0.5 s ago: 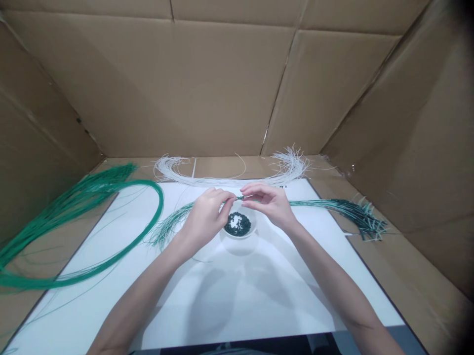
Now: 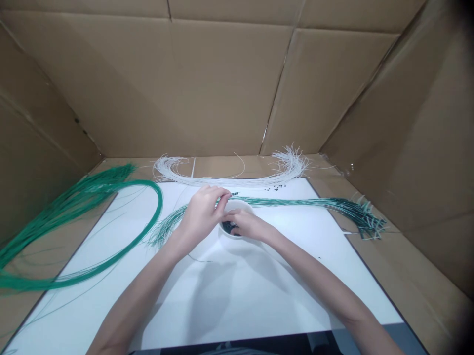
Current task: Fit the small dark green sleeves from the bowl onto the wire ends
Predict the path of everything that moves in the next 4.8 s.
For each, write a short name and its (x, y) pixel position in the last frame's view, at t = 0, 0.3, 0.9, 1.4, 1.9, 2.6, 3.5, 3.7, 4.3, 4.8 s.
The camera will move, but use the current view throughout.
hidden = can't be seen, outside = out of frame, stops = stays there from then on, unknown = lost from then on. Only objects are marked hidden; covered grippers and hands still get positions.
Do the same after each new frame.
small dark green sleeve: hidden hidden (237, 212) (246, 190) stops

